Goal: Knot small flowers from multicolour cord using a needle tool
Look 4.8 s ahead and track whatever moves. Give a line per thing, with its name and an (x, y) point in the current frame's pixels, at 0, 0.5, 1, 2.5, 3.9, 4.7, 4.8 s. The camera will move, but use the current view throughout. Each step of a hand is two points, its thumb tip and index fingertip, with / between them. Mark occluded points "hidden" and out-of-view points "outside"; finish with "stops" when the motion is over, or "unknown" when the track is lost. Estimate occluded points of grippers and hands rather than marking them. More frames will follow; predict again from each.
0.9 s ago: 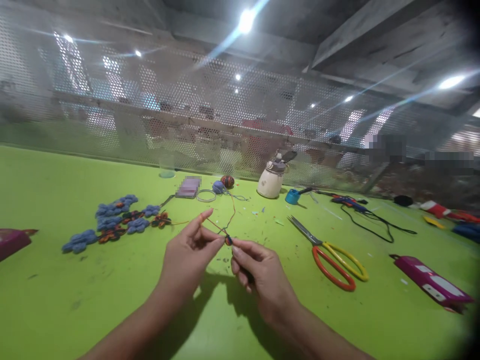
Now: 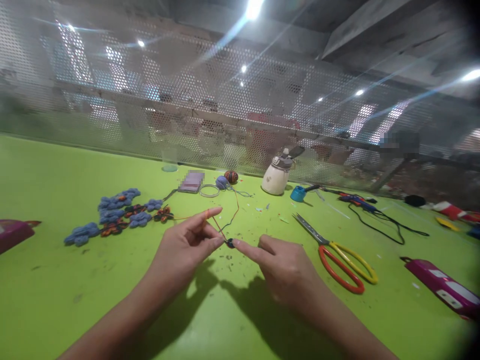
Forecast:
green-handled crochet hook: (234, 244) (232, 257) (246, 249) (243, 257) stops
small multicolour cord flower: (229, 243) (226, 253) (235, 243) (233, 252) (233, 248) (234, 252) (233, 253)
left hand: (228, 236)/(221, 210) (233, 244)/(233, 231) (232, 243)/(233, 234) (236, 252)/(232, 225) (232, 248)/(231, 226) (239, 250)/(235, 237) (238, 251)/(234, 235)
right hand: (265, 258)/(234, 242) (258, 267)/(230, 256) (248, 252)/(234, 240) (242, 258)/(229, 253) (239, 252)/(232, 244) (240, 256)/(230, 251) (238, 255)/(230, 251)

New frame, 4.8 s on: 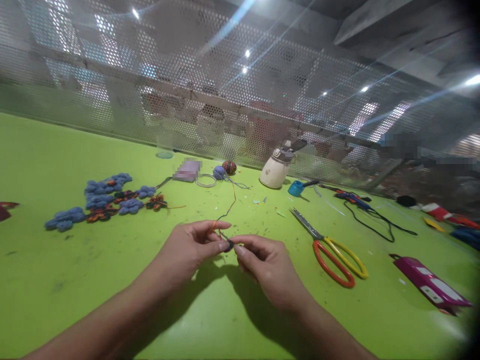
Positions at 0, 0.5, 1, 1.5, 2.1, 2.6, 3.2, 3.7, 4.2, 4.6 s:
green-handled crochet hook: (237, 247) (236, 252) (238, 256) (239, 245) (259, 247) (259, 248) (242, 251) stops
left hand: (234, 244)/(231, 227) (232, 246)/(231, 227) (228, 239)/(231, 219) (234, 236)/(231, 215) (229, 233)/(225, 214) (227, 234)/(224, 216) (230, 235)/(228, 222) (232, 237)/(225, 226) (232, 231)/(222, 205) (236, 248)/(228, 215)
right hand: (234, 248)/(226, 243) (233, 246)/(231, 245) (232, 243)/(232, 243) (236, 247)/(235, 245) (250, 247)/(244, 247) (249, 248)/(244, 251) (242, 248)/(241, 254) (238, 243)/(235, 243) (240, 247)/(228, 236) (236, 249)/(225, 238)

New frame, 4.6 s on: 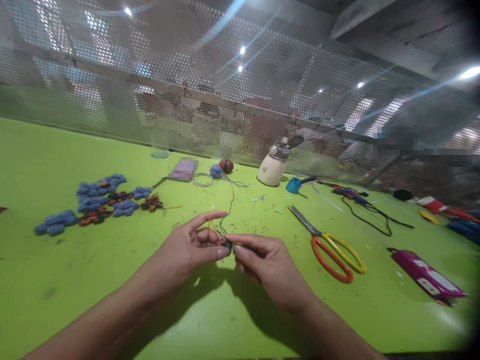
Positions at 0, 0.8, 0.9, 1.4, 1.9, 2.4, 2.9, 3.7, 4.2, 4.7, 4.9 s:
green-handled crochet hook: (237, 247) (235, 244) (234, 244) (238, 248) (237, 248) (237, 247) (259, 251) (245, 254) (253, 263) (245, 256) (245, 255)
small multicolour cord flower: (227, 247) (227, 240) (227, 242) (231, 247) (227, 248) (232, 245) (225, 248) (220, 253) (227, 261) (224, 260) (227, 253)
left hand: (232, 247)/(224, 214) (234, 241)/(222, 214) (234, 243)/(223, 216) (233, 251)/(227, 220) (231, 248)/(231, 214) (234, 245)/(226, 207) (227, 248)/(220, 203) (221, 248)/(228, 215) (228, 263)/(238, 225) (226, 260)/(234, 213) (225, 256)/(231, 212)
right hand: (233, 249)/(221, 237) (234, 244)/(222, 233) (233, 244)/(222, 233) (237, 249)/(226, 236) (230, 250)/(222, 243) (237, 244)/(229, 228) (250, 253)/(238, 244) (268, 260)/(244, 253) (257, 266)/(244, 266) (247, 261)/(238, 260) (249, 261)/(238, 259)

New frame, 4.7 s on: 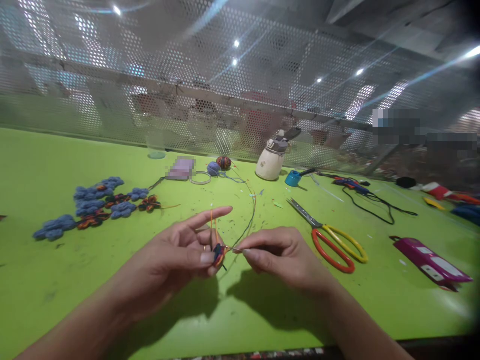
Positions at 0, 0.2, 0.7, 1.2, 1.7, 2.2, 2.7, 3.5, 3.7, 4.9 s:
green-handled crochet hook: (241, 251) (242, 251) (241, 249) (255, 250) (240, 241) (233, 243) (234, 240) (254, 253) (239, 245) (233, 240)
small multicolour cord flower: (219, 256) (222, 249) (219, 247) (221, 246) (225, 241) (226, 242) (222, 241) (214, 245) (218, 244) (226, 237)
left hand: (221, 256)/(229, 209) (219, 252)/(227, 209) (227, 247)/(225, 208) (225, 241)/(225, 212) (226, 240)/(224, 202) (229, 248)/(230, 204) (228, 241)/(212, 196) (219, 240)/(216, 198) (220, 239)/(218, 199) (224, 248)/(234, 205)
right hand: (244, 256)/(234, 255) (246, 256)/(235, 254) (245, 254)/(235, 252) (252, 252)/(240, 251) (241, 246)/(233, 248) (232, 244)/(231, 250) (236, 246)/(235, 252) (239, 255)/(237, 261) (238, 247)/(238, 254) (232, 240)/(225, 237)

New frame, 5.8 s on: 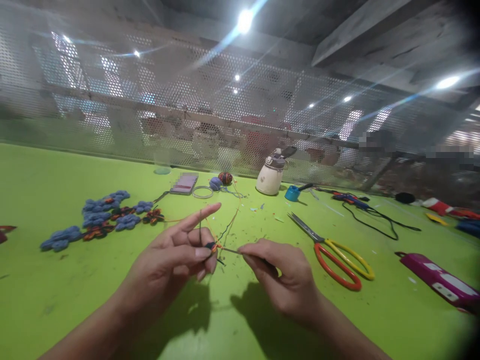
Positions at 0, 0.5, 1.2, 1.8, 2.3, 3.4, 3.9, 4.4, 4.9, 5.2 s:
green-handled crochet hook: (255, 258) (243, 240) (247, 234) (248, 235) (242, 240) (276, 257) stops
small multicolour cord flower: (211, 248) (226, 256) (228, 261) (223, 256) (228, 259) (217, 245) (219, 243) (221, 240) stops
scissors with orange and yellow handles: (329, 252) (329, 252) (329, 252) (329, 252) (329, 252) (329, 252) (326, 253) (321, 255) (306, 319) (305, 322)
left hand: (212, 251)/(216, 205) (234, 262)/(239, 233) (232, 267)/(226, 260) (223, 249)/(228, 248) (239, 254)/(239, 257) (225, 240)/(220, 248) unknown
right hand: (248, 262)/(236, 260) (244, 243)/(244, 250) (246, 234)/(237, 229) (246, 234)/(239, 229) (241, 238)/(232, 232) (269, 222)/(270, 214) unknown

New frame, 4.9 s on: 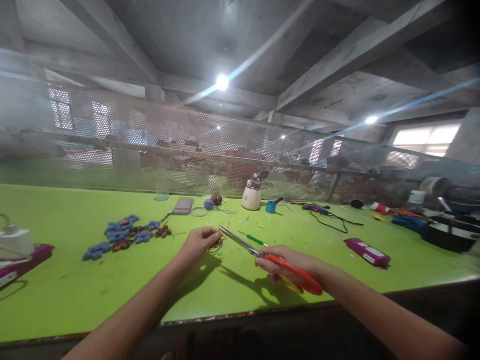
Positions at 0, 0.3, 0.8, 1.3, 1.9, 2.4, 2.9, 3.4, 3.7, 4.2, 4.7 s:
small multicolour cord flower: (219, 241) (217, 240) (221, 239) (222, 239) (216, 238) (217, 239) (215, 236) (220, 238) (224, 230) (230, 227) (227, 228)
scissors with orange and yellow handles: (271, 262) (270, 261) (263, 262) (260, 267) (271, 245) (282, 241) stops
left hand: (223, 234)/(224, 230) (222, 232)/(222, 228) (223, 234)/(224, 228) (224, 237)/(225, 231) (219, 231)/(220, 227) (218, 231)/(220, 228) (214, 226)/(216, 224) (221, 231)/(222, 232) (223, 230)/(224, 227) (226, 236)/(226, 227) (207, 223)/(207, 219)
right hand: (256, 262)/(262, 271) (254, 250)/(255, 268) (255, 239)/(248, 265) (252, 241)/(242, 262) (259, 239)/(264, 240) (227, 241)/(229, 241) (217, 240)/(224, 246) (219, 238)/(220, 241) (225, 230)/(224, 236) (231, 225)/(228, 228) (228, 227)/(225, 230)

